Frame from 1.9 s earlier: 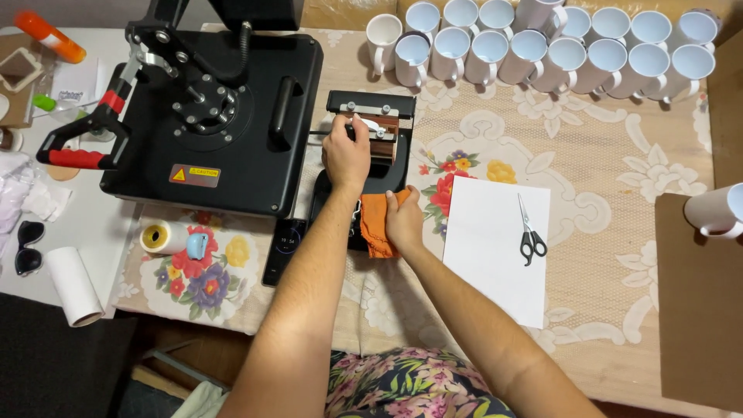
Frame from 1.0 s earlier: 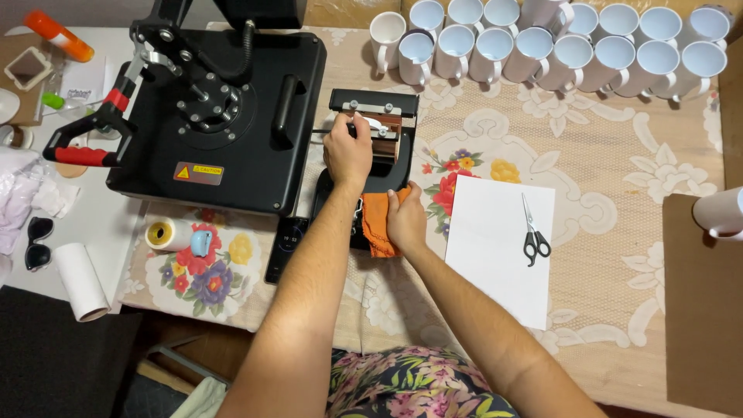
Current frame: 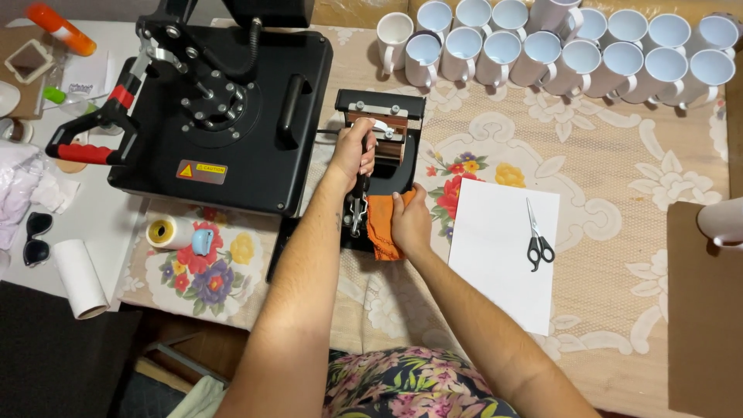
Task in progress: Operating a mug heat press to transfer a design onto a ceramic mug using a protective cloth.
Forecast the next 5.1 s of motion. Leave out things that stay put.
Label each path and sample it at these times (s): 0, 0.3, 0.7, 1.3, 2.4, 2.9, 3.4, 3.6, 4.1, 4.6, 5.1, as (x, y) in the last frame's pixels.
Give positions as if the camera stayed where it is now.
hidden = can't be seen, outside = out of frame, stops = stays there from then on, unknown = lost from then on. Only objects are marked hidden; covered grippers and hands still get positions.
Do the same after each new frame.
black mug press lever handle: (363, 153) (363, 152) (357, 136) stops

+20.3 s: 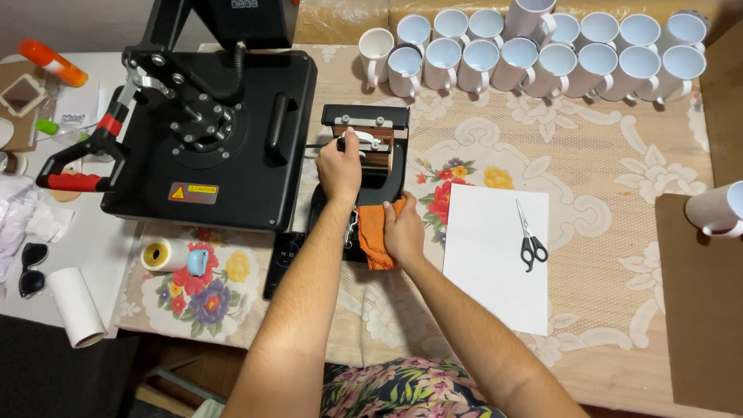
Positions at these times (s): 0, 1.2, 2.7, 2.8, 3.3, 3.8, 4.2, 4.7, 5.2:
orange cloth: (375, 235) (384, 224) (394, 226) (393, 227) (384, 224) stops

